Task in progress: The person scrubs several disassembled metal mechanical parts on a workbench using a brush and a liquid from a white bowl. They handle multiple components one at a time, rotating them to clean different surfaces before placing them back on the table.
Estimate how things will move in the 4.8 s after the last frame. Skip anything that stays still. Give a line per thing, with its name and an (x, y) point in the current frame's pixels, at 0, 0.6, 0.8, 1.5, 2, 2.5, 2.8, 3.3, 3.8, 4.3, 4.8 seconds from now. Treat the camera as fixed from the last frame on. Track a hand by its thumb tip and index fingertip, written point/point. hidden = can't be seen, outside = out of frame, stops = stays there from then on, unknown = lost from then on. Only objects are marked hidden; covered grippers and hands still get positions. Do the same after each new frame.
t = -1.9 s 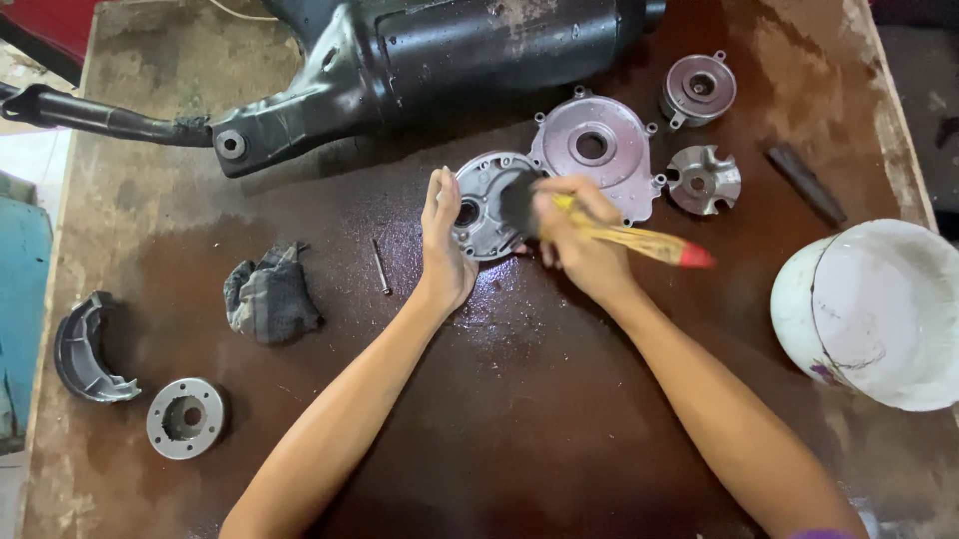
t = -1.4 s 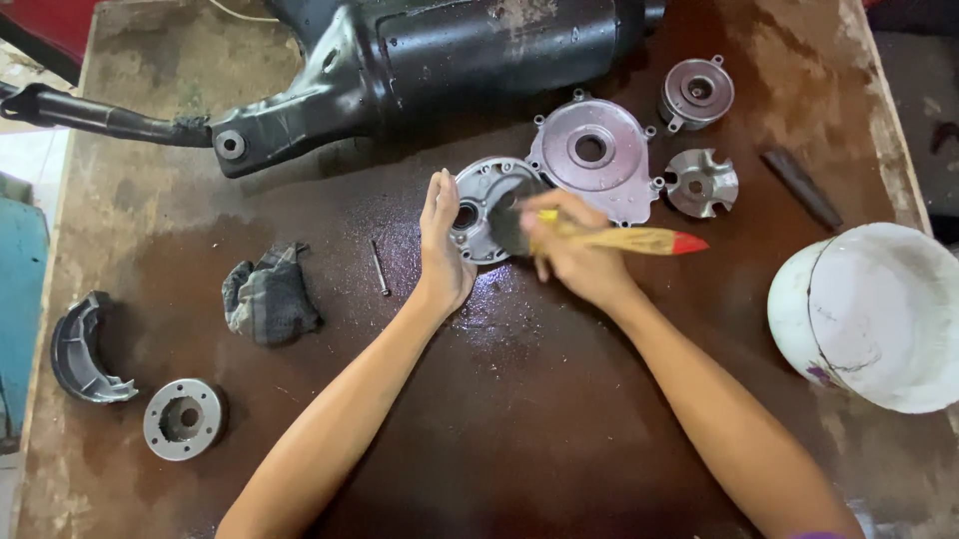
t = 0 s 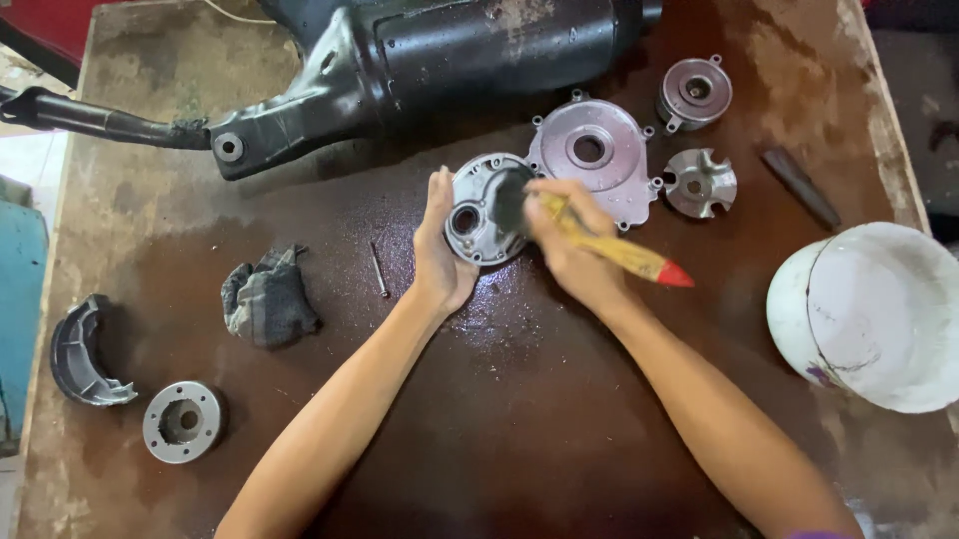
yellow paintbrush with red tip: (592, 240) (570, 266) (588, 251) (593, 238) (603, 231) (600, 232) (599, 234) (580, 253) (576, 252) (572, 264) (585, 253)
left hand: (439, 180)/(470, 181) (473, 186)/(495, 159) (475, 186)/(503, 179) (462, 186)/(485, 193) (462, 185)/(483, 190) (455, 187)/(478, 193) (458, 185)/(483, 183) (465, 184)/(487, 181) (464, 182)/(486, 174) stops

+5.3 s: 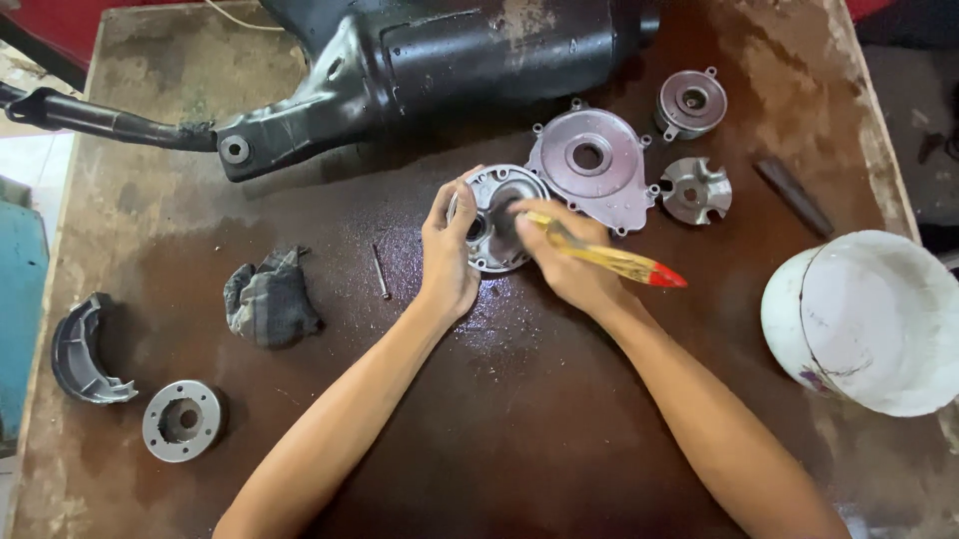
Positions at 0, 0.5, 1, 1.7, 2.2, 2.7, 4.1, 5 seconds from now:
yellow paintbrush with red tip: (587, 253) (580, 241) (453, 246) (249, 432) (769, 427) (958, 314) (582, 288) (597, 263)
round silver gear cover with off-center hole: (502, 217) (483, 212) (414, 234) (444, 219) stops
thick steel disc with center hole: (183, 421) (183, 421) (183, 421) (195, 424) (494, 365) (595, 281) (498, 246) (500, 238)
left hand: (461, 184)/(484, 172) (452, 170)/(466, 172) (374, 232)/(360, 199) (225, 453)/(185, 438) (472, 327)/(512, 335) (588, 243)/(642, 234) (461, 215)/(507, 199) (470, 205)/(507, 180)
right hand: (534, 210)/(525, 197) (519, 211)/(510, 197) (408, 239)/(411, 220) (182, 445)/(180, 425) (621, 357)/(626, 316) (875, 308)/(898, 307) (509, 254)/(513, 242) (523, 246)/(523, 236)

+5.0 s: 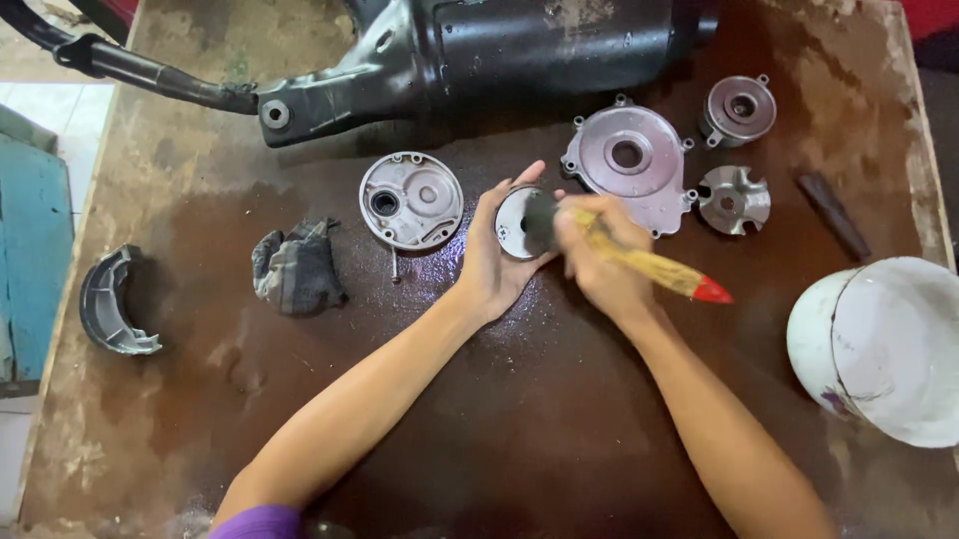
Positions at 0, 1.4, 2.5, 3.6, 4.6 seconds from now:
yellow paintbrush with red tip: (623, 256) (607, 283) (621, 247) (622, 256) (624, 258)

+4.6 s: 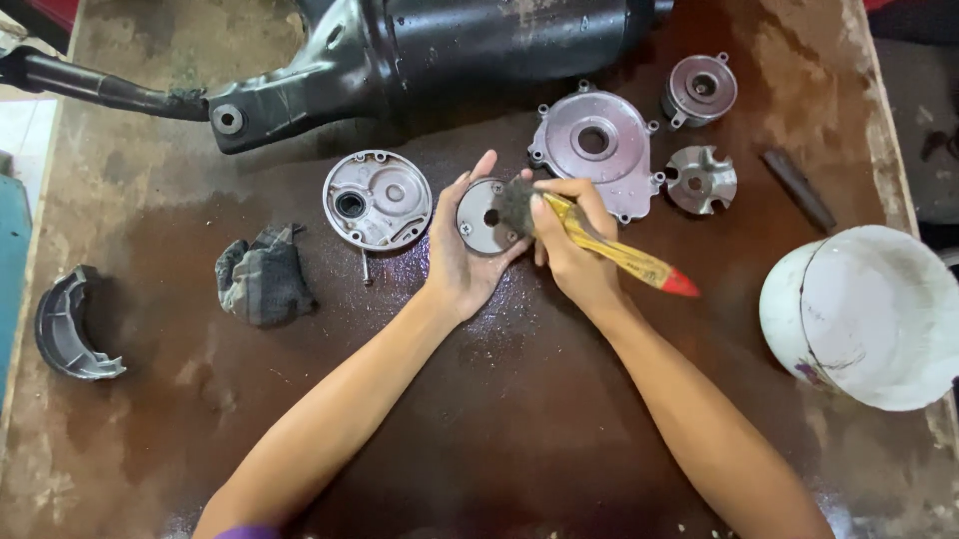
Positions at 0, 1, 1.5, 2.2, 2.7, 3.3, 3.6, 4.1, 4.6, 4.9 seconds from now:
yellow paintbrush with red tip: (595, 244) (592, 241) (596, 237) (593, 242) (588, 247) (595, 240) (579, 262) (586, 250) (590, 246) (581, 263)
right hand: (524, 219)/(526, 211) (523, 215)/(518, 201) (528, 212)/(522, 204) (520, 226)/(518, 223) (519, 231)/(515, 230) (530, 215)/(522, 208) (518, 229)/(510, 217) (523, 219)/(517, 205) (528, 214)/(520, 199) (520, 225)/(512, 212)

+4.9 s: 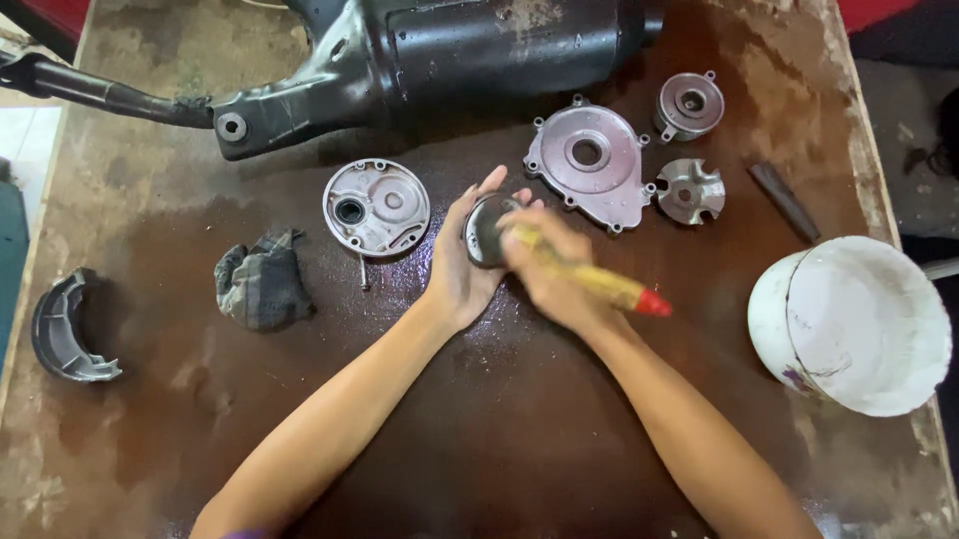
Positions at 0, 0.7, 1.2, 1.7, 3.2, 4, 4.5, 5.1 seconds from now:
yellow paintbrush with red tip: (574, 273) (586, 251) (583, 253) (579, 252) stops
left hand: (471, 190)/(502, 168) (469, 191)/(503, 171) (468, 191)/(501, 170) (453, 190)/(486, 168) (445, 192)/(479, 177) (452, 192)/(489, 178) stops
right hand: (514, 235)/(507, 223) (517, 227)/(508, 216) (516, 231)/(505, 221) (513, 233)/(507, 226) (515, 236)/(508, 226) (510, 238)/(511, 228) (509, 237)/(521, 232) (514, 230)/(527, 221)

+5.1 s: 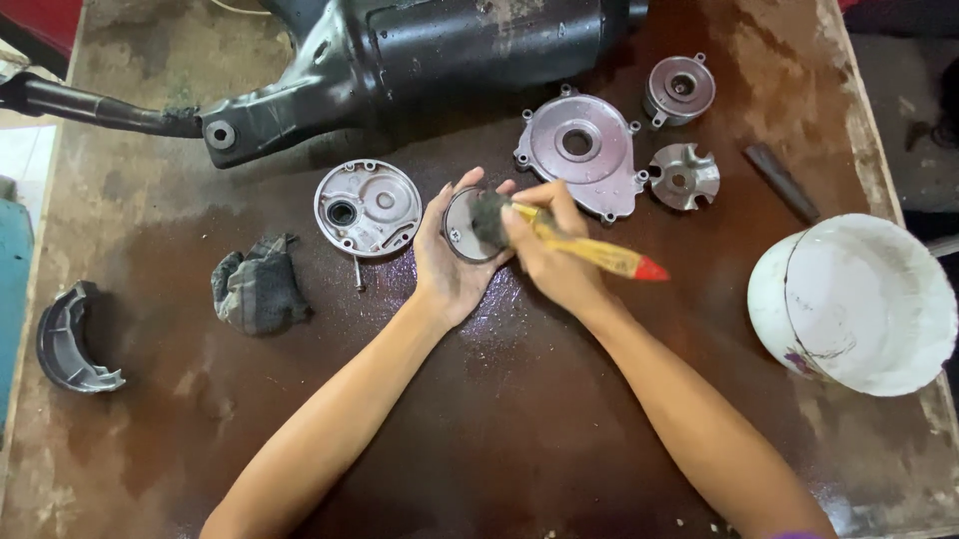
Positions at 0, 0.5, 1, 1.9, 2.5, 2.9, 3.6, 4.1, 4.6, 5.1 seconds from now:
yellow paintbrush with red tip: (566, 244) (570, 243) (573, 247) (572, 254) (555, 258) (577, 241) (568, 247) (560, 254) (557, 262) (569, 262)
right hand: (504, 221)/(517, 212) (504, 224)/(515, 217) (501, 229)/(512, 222) (507, 227)/(515, 218) (494, 240)/(504, 232) (509, 218)/(518, 215) (499, 242)/(507, 236) (497, 242)/(505, 235) (498, 245)/(507, 238) (503, 235)/(512, 232)

